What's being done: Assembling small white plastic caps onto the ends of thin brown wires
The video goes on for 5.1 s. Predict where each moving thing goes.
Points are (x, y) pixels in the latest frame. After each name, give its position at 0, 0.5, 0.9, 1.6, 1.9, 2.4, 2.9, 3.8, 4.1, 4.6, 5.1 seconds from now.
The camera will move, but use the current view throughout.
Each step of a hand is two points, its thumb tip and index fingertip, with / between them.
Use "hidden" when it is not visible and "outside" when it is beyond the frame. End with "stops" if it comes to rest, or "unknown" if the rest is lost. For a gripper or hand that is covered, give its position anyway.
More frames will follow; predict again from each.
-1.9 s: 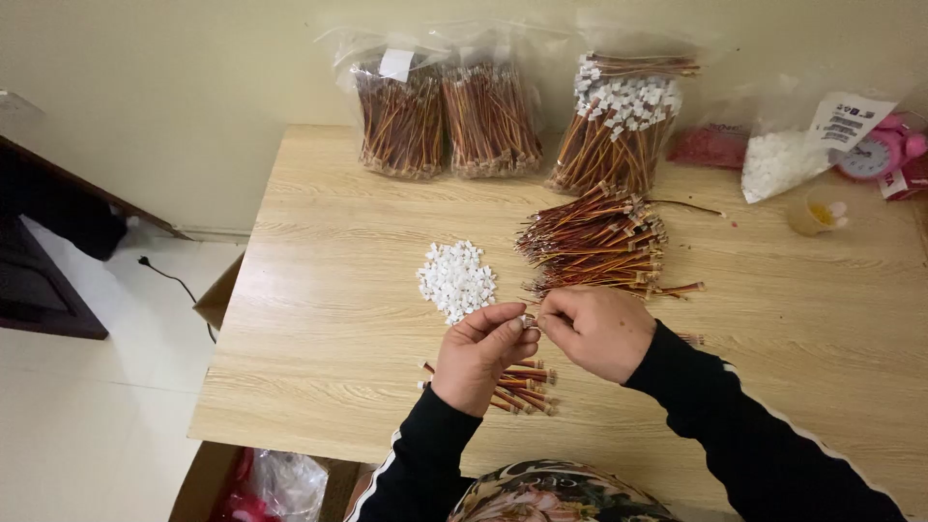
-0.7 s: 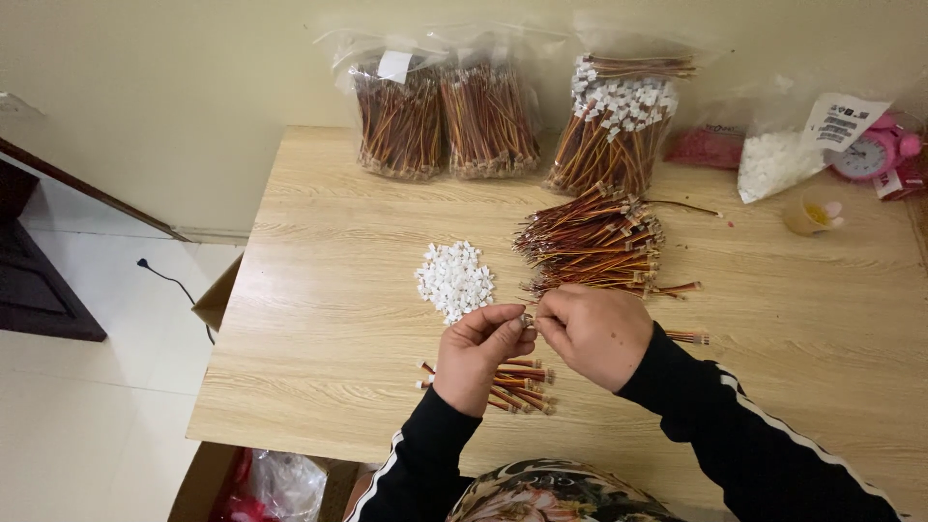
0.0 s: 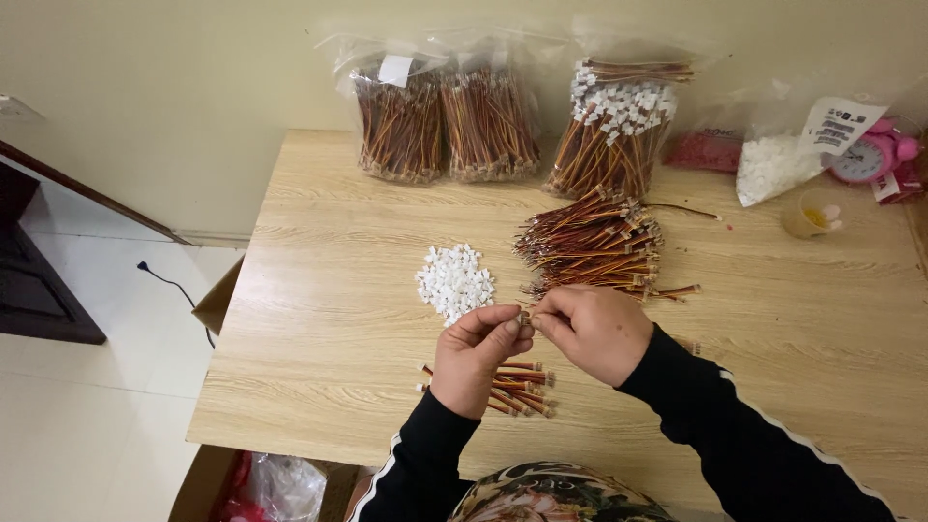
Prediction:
brown and orange wire: (532, 319) (682, 347) (679, 346) (532, 319) (679, 346) (682, 347) (530, 311) (671, 328) (532, 312) stops

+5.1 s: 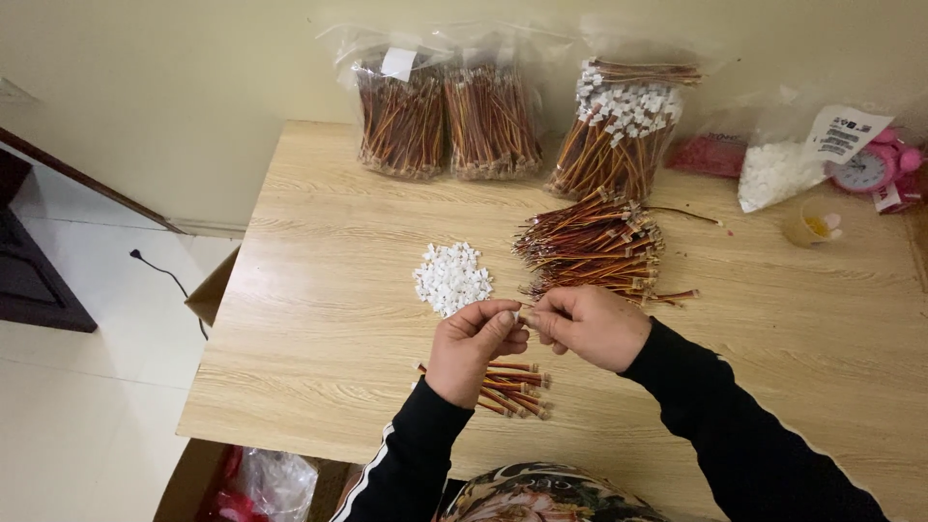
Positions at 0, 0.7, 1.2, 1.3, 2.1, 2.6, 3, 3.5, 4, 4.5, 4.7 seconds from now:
brown and orange wire: (526, 318) (651, 351) (507, 361) (496, 365) (504, 364) hidden hidden hidden hidden hidden hidden
brown and orange wire: hidden hidden hidden hidden hidden (604, 249) (584, 287) (563, 304) (557, 297) (516, 348) (515, 367)
left hand: (509, 315)/(516, 309) (507, 320)/(515, 314) (462, 351)/(461, 346) (446, 362)/(448, 360) (469, 348)/(472, 339) (513, 320)/(512, 296) (591, 311)/(577, 254) (534, 323)/(541, 320) (502, 319)/(503, 323) (507, 348)/(505, 350) (507, 374)/(507, 376)
right hand: (537, 320)/(537, 330) (524, 325)/(528, 333) (574, 334)/(572, 331) (611, 326)/(606, 322) (634, 282)/(629, 275) (658, 249)/(651, 241) (589, 291)/(587, 276) (594, 285)/(590, 272) (607, 267)/(606, 238) (521, 347)/(522, 346) (519, 367)/(524, 370)

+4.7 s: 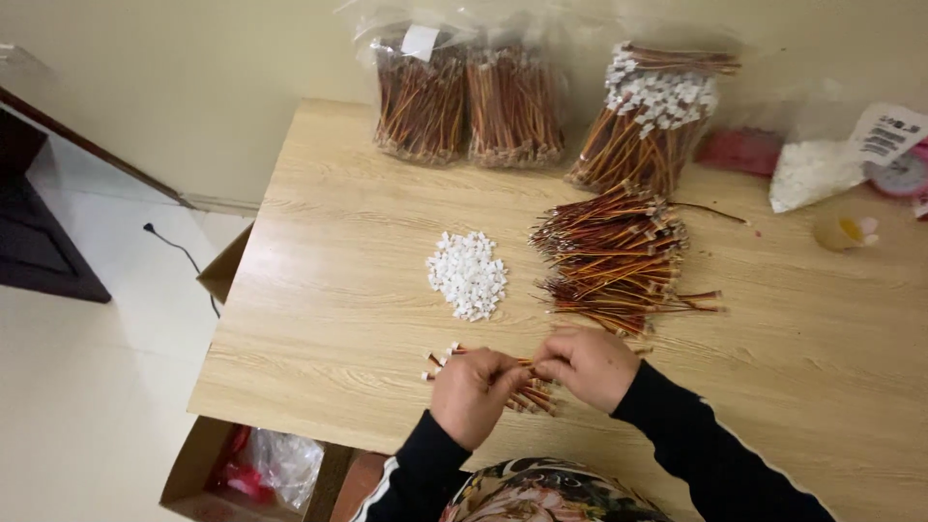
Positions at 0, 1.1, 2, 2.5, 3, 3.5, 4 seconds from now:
brown and orange wire: (531, 364) (543, 349) (546, 311) stops
left hand: (524, 371)/(523, 372) (457, 318)/(451, 312) (523, 323)/(528, 298) (535, 330)/(542, 306) (515, 311)/(523, 294) (522, 315)/(528, 296) (524, 319)/(530, 299)
right hand: (536, 363)/(539, 367) (547, 349)/(547, 354) (552, 315)/(552, 324) (553, 312)/(552, 322) (556, 316)/(559, 327) (555, 320)/(566, 334) (555, 320)/(571, 335)

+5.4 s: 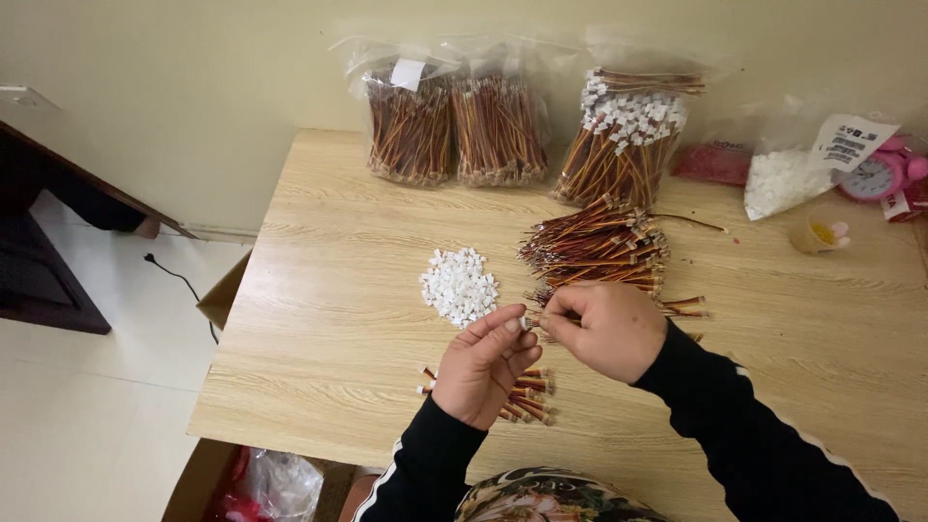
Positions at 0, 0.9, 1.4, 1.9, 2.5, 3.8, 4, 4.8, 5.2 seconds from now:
brown and orange wire: (538, 322) (539, 321) (539, 320) (539, 320) (539, 319) (527, 319) (527, 322) (501, 369) (513, 370)
left hand: (515, 325)/(521, 311) (521, 326)/(524, 311) (521, 325)/(526, 313) (522, 325)/(526, 315) (527, 327)/(529, 316) (514, 322)/(519, 318) (516, 326)/(519, 324) (461, 369)/(457, 355) (477, 366)/(477, 354)
right hand: (543, 319)/(554, 330) (545, 321)/(555, 330) (544, 321)/(554, 329) (538, 321)/(559, 327) (541, 324)/(553, 329) (529, 322)/(542, 333) (529, 325)/(540, 334) (651, 267)/(657, 255) (646, 275)/(650, 273)

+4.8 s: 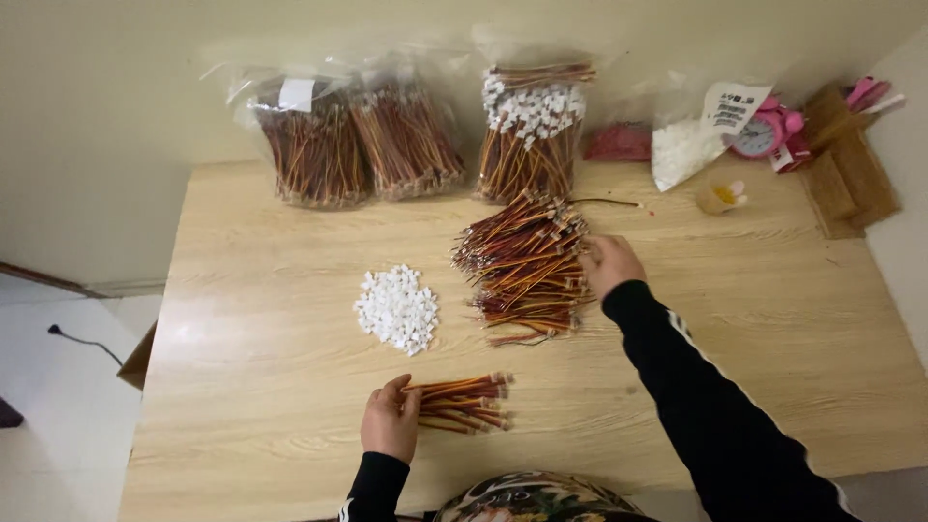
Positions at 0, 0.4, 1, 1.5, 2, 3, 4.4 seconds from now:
brown and orange wire: hidden hidden (501, 276) (499, 314) (503, 307) (470, 345) (460, 336)
left hand: (414, 392)/(409, 378) (429, 387)/(428, 374) (460, 338)/(451, 312) (492, 327)/(502, 327) (449, 344)/(456, 350) (454, 351)/(460, 348) (452, 336)/(454, 335)
right hand: (581, 256)/(585, 242) (578, 263)/(581, 260) (545, 277)/(552, 280) (509, 341)/(500, 287) (552, 272)/(558, 280) (479, 334)/(481, 338) (470, 337)/(472, 347)

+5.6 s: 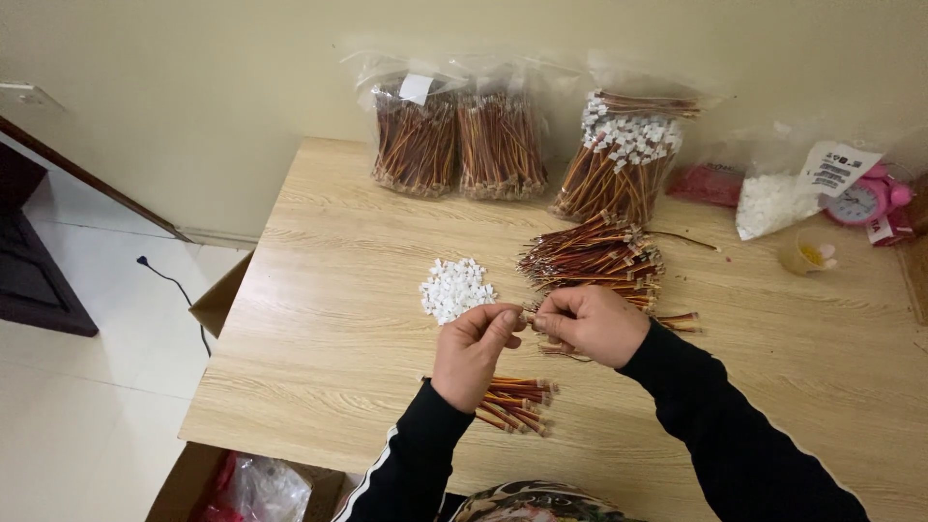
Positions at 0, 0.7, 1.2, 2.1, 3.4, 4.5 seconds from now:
brown and orange wire: (531, 318) (531, 317) (531, 317) (551, 383) (535, 320) (534, 326)
left hand: (512, 312)/(519, 309) (496, 310)/(512, 300) (517, 337)/(523, 310) (473, 366)/(492, 357) (507, 314)/(513, 304) (515, 329)/(522, 312)
right hand: (539, 323)/(542, 331) (541, 317)/(541, 325) (533, 318)/(546, 333) (554, 380)/(567, 397) (545, 327)/(547, 337) (542, 325)/(548, 340)

